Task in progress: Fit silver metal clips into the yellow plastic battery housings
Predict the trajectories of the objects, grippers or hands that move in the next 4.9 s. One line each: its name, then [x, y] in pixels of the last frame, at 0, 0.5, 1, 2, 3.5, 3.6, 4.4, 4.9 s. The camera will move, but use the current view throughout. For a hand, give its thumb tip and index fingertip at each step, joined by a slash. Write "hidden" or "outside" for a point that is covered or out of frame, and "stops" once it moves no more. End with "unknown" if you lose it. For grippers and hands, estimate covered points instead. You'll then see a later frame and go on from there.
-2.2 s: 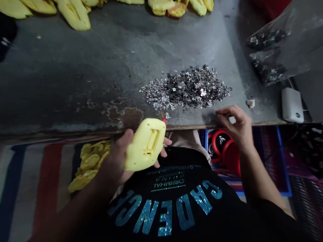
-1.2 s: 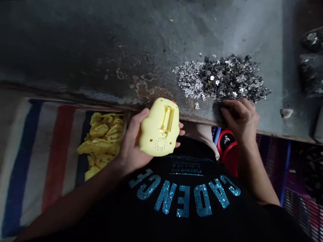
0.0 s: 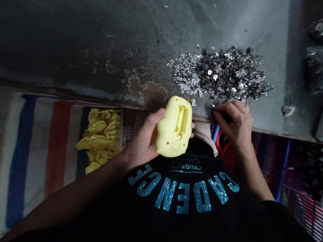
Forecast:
yellow plastic battery housing: [175, 126] [182, 138] [183, 142] [185, 145] hidden hidden [180, 134] [184, 137]
silver metal clip: [213, 106] [196, 118] [197, 120] [199, 125] hidden hidden hidden hidden
silver metal clip: [193, 102] [193, 102] [193, 102] [193, 102] [193, 102] [194, 102] [190, 125] [193, 129]
left hand: [169, 108]/[189, 112] [178, 115]/[202, 118] [179, 120]/[208, 123] [181, 121]/[207, 125] unknown
right hand: [216, 111]/[215, 111] [200, 123]/[197, 122] [201, 126]/[197, 123] [207, 127]/[200, 127] [179, 135]/[180, 132] [192, 113]/[192, 113] [191, 126]/[194, 128] [195, 131]/[196, 132]

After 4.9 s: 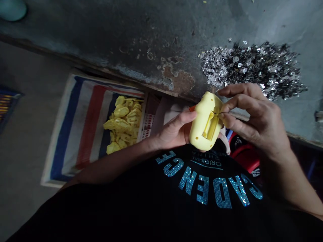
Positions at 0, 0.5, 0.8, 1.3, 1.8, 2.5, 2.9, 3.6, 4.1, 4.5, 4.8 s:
yellow plastic battery housing: [206, 122] [206, 120] [209, 119] [212, 120] [201, 83] [175, 96] [196, 119] [204, 121] [201, 120] stops
silver metal clip: hidden hidden hidden hidden hidden hidden [201, 104] [210, 107] [206, 107] [205, 109] hidden
left hand: [199, 109]/[219, 107] [196, 107]/[217, 109] [205, 117]/[209, 106] [211, 128]/[215, 114] [191, 99]/[195, 69] [166, 97]/[178, 81] [183, 114]/[204, 102] [194, 112]/[210, 104] [190, 112]/[208, 107] [192, 116]/[202, 106] [187, 110]/[208, 108]
right hand: [219, 116]/[220, 118] [222, 117]/[219, 115] [216, 120]/[218, 98] [212, 125]/[220, 97] [239, 102]/[239, 97] [206, 96]/[207, 102] [201, 105]/[203, 107] [211, 109]/[213, 111] [205, 111]/[207, 111] [203, 113]/[205, 112] [214, 110]/[208, 101]

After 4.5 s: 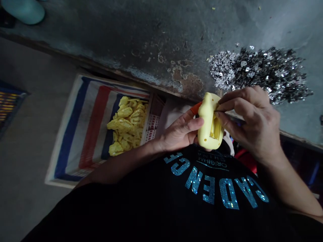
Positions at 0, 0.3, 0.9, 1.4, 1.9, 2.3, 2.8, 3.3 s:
yellow plastic battery housing: [210, 122] [211, 121] [219, 119] [223, 130] [200, 107] [202, 109] [207, 108] [209, 119]
silver metal clip: hidden hidden hidden hidden hidden hidden [236, 103] [222, 111]
left hand: [204, 118]/[211, 107] [200, 112]/[217, 110] [217, 121]/[209, 123] [218, 125]/[222, 117] [194, 93]/[208, 98] [200, 95]/[210, 101] [207, 88]/[219, 102] [213, 96]/[225, 105]
right hand: [213, 114]/[215, 114] [225, 112]/[220, 103] [224, 120]/[232, 97] [228, 128]/[234, 105] [245, 95]/[245, 96] [244, 102]/[243, 106] [239, 106]/[237, 105] [223, 118]/[218, 114]

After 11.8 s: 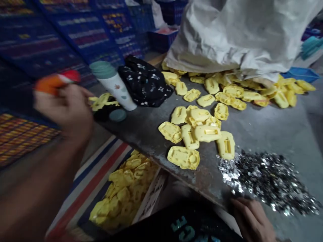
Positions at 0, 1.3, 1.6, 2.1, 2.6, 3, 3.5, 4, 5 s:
yellow plastic battery housing: hidden outside outside [222, 232] [231, 228] [225, 218] [232, 226] [231, 225] [244, 241]
silver metal clip: hidden hidden hidden hidden hidden [284, 220] [285, 219] [285, 229] [285, 230]
left hand: [89, 80]/[105, 62] [214, 231]/[226, 207] [225, 236]/[240, 230] [220, 210]/[232, 210] [225, 202]/[245, 223] [222, 193]/[240, 213] [230, 202]/[247, 222] [232, 201]/[246, 220] [242, 212]/[261, 236]

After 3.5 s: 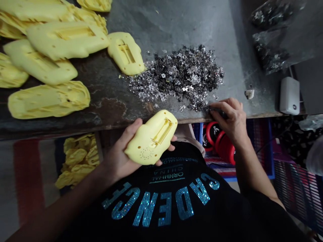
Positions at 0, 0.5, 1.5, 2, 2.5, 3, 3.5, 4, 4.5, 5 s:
yellow plastic battery housing: [152, 137] [154, 137] [158, 140] [163, 146] [158, 154] [160, 153] [158, 153] [160, 154] [161, 151] [167, 149]
silver metal clip: [209, 108] [210, 114] [210, 115] [204, 119] [176, 130] [178, 133] [175, 132] [178, 132] [178, 132] [181, 131]
left hand: [141, 118]/[170, 126] [142, 116]/[174, 125] [149, 118]/[178, 127] [149, 124]/[181, 130] [143, 133]/[180, 132] [148, 131]/[184, 125] [142, 132]/[181, 125] [140, 136]/[179, 122] [144, 136]/[178, 119] [151, 135]/[179, 120]
right hand: [213, 110]/[210, 108] [214, 109]/[208, 110] [220, 109]/[218, 107] [205, 122]/[204, 121] [181, 134]/[174, 136] [185, 140]/[169, 140] [185, 137]/[171, 138] [187, 137]/[171, 136] [182, 135]/[178, 137] [184, 133]/[188, 139]

